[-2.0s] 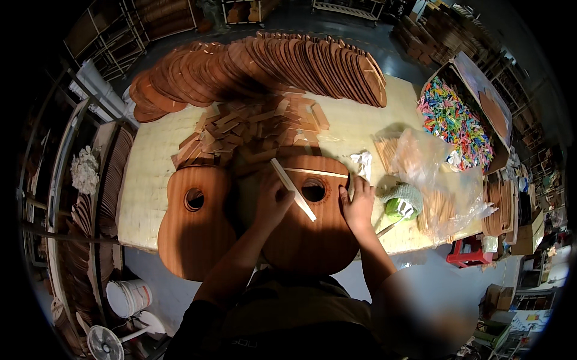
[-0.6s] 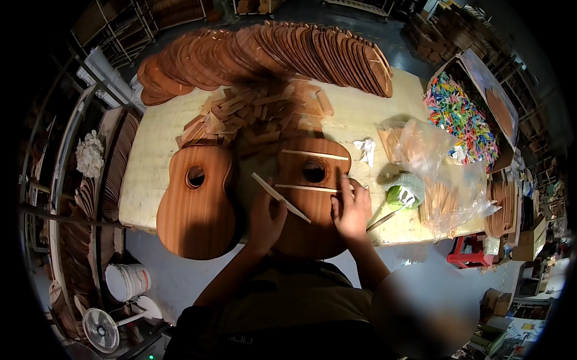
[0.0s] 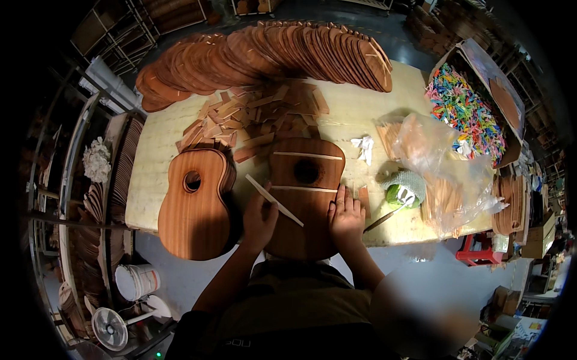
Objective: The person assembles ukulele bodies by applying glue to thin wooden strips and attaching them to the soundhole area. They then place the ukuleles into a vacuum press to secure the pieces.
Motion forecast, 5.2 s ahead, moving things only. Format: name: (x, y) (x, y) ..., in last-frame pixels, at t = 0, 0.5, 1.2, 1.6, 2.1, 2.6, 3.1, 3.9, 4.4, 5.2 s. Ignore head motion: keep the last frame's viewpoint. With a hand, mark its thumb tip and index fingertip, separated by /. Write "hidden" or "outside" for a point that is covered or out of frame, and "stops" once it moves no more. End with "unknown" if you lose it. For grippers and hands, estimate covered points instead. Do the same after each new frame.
long pale wooden brace: (275, 201) (252, 195) (195, 165) (204, 166) (195, 166) stops
long pale wooden brace: (275, 201) (250, 194) (183, 184) (185, 184) (177, 198) (188, 196) stops
left hand: (275, 206)/(269, 187) (256, 203)/(257, 197) (186, 186)/(183, 183) (187, 185)/(186, 183) (178, 202)/(183, 202) (179, 214)/(179, 200) (181, 215)/(180, 204) (174, 216)/(168, 202) (160, 221)/(154, 208) (203, 216)/(205, 206)
right hand: (333, 205)/(344, 187) (279, 204)/(282, 199) (221, 169)/(218, 152) (230, 181)/(235, 164) (194, 208)/(195, 206) (217, 202)/(210, 193) (225, 215)/(228, 194) (250, 166)/(254, 147) (268, 126)/(271, 127) (248, 128)/(251, 122)

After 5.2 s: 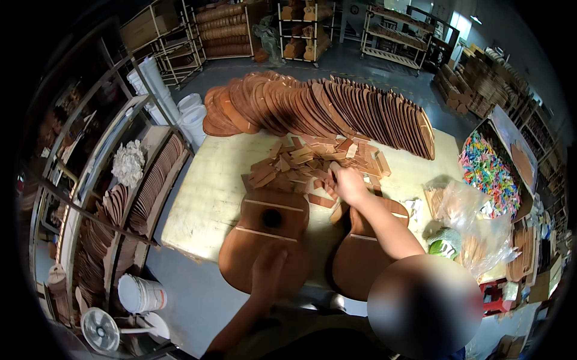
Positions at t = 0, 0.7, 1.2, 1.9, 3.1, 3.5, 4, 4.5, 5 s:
flat brown trapezoid wooden plate: (331, 183) (387, 251) (372, 271) (379, 271) (367, 276) (367, 283) (367, 279) (367, 280) (374, 266)
flat brown trapezoid wooden plate: (331, 183) (384, 250) (369, 270) (376, 270) (363, 275) (363, 283) (362, 278) (361, 278) (349, 270)
white glue toothbrush: (444, 248) (444, 248) (433, 256) (439, 270) (389, 280) (382, 284) (396, 281) (396, 281) (401, 254)
left hand: (283, 255)/(285, 245) (374, 260)/(377, 259) (365, 272)/(371, 264) (368, 267)/(374, 265) (363, 274)/(356, 260) (361, 276)/(355, 263) (362, 277)/(357, 262) (362, 273)/(357, 263) (355, 275)/(349, 261)
right hand: (331, 179)/(334, 175) (392, 280)/(393, 269) (425, 265)/(425, 264) (444, 274)/(439, 277) (374, 292)/(378, 289) (376, 289)/(380, 285) (375, 292)/(380, 288) (376, 293)/(382, 290) (388, 272)/(389, 272)

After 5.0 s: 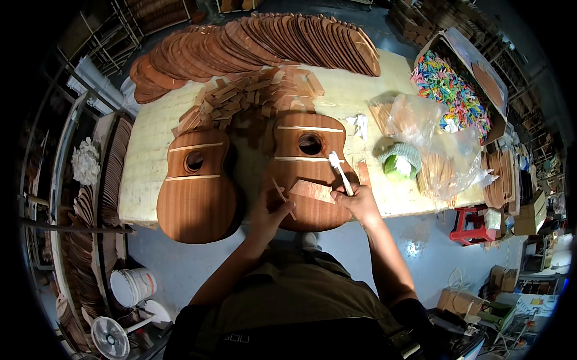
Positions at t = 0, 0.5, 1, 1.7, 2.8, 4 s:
flat brown trapezoid wooden plate: (284, 199) (292, 199) (281, 190) (244, 192) (194, 202) hidden
white glue toothbrush: (342, 174) (330, 170) (336, 169) (257, 203) (213, 177) (394, 173)
left hand: (291, 204)/(283, 189) (300, 208)/(289, 192) (279, 191)/(281, 183) (235, 185)/(247, 183) (184, 219)/(181, 206) (212, 202)/(206, 190)
right hand: (332, 196)/(335, 196) (331, 187)/(338, 187) (335, 184)/(340, 186) (261, 225)/(274, 205) (217, 198)/(220, 201) (391, 184)/(390, 187)

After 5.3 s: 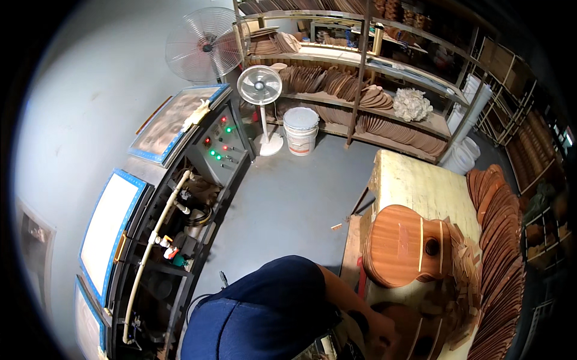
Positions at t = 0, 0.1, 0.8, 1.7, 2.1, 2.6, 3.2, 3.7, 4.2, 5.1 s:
thin pale wooden strip: hidden hidden outside (373, 350) (371, 348) (364, 346) (365, 349) (364, 346) (366, 344) (390, 338)
thin pale wooden strip: hidden hidden outside (371, 349) (370, 347) (364, 346) (364, 348) (364, 346) (365, 344) (390, 337)
thin pale wooden strip: hidden hidden outside (370, 349) (368, 346) (363, 345) (364, 348) (363, 346) (364, 344) (391, 336)
thin pale wooden strip: hidden hidden outside (369, 348) (367, 346) (363, 345) (363, 348) (362, 345) (363, 343) (389, 335)
small bunch of spare wooden strips: hidden hidden outside (383, 347) (382, 350) (382, 348) (382, 349) outside outside hidden
left hand: (381, 348)/(384, 348) (381, 349)/(383, 349) (359, 349)/(364, 351) (359, 339)/(368, 345) (366, 338)/(374, 342) (368, 334)/(373, 341) (368, 334)/(372, 340) (369, 333)/(372, 339) (369, 334)/(373, 336) (391, 332)/(389, 335)
right hand: (467, 350)/(463, 356) (466, 355)/outside outside outside outside outside outside outside outside outside

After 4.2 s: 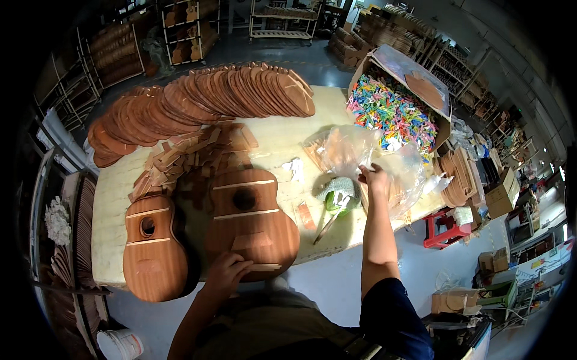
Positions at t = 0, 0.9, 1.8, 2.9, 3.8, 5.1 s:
white glue toothbrush: (339, 203) (350, 204) (265, 267) (336, 204) stops
thin pale wooden strip: (261, 266) (245, 246) (259, 235) (254, 247) (271, 236) (273, 236)
thin pale wooden strip: (261, 267) (244, 246) (258, 235) (253, 247) (234, 241) (225, 248)
thin pale wooden strip: (261, 268) (243, 246) (257, 236) (252, 248) (232, 241) (223, 248)
thin pale wooden strip: (261, 269) (242, 249) (257, 237) (251, 254) (240, 250) (227, 257)
left hand: (249, 270)/(250, 264) (237, 251)/(243, 247) (248, 242)/(260, 242) (246, 252)/(256, 243) (239, 253)/(239, 248) (222, 262)/(222, 251)
right hand: (364, 167)/(370, 166) (354, 211)/(359, 208) (287, 271)/(283, 259) (332, 215)/(337, 214) (278, 251)/(280, 250) (230, 267)/(230, 265)

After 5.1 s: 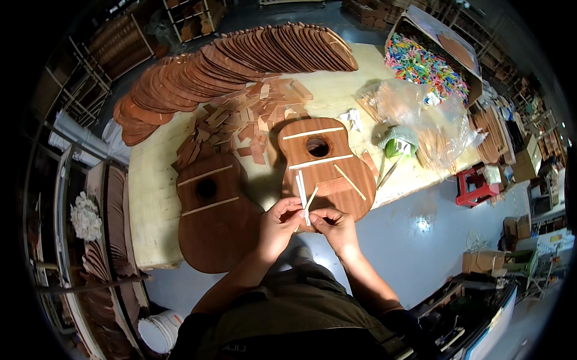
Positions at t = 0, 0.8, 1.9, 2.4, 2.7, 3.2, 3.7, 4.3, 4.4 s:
thin pale wooden strip: (304, 198) (320, 188) (314, 190) (314, 190) (314, 190) (314, 190) (314, 190) hidden hidden
thin pale wooden strip: (302, 199) (228, 227) (237, 222) (236, 222) (236, 221) (233, 223) hidden hidden hidden
thin pale wooden strip: (307, 207) (232, 235) (201, 233) (206, 227) (208, 226) (208, 231) hidden hidden hidden
left hand: (303, 213)/(301, 202) (229, 238)/(228, 228) (202, 241)/(199, 236) (207, 235)/(204, 228) (207, 233)/(205, 227) (206, 233)/(205, 230) (288, 223)/(291, 212) (389, 222)/(387, 223) (395, 219)/(393, 218)
right hand: (312, 217)/(309, 216) (317, 205)/(319, 201) (255, 239)/(253, 232) (253, 242)/(247, 232) (256, 244)/(246, 233) (250, 246)/(246, 235) (350, 269)/(350, 267) (424, 331)/(425, 330) (433, 334)/(430, 332)

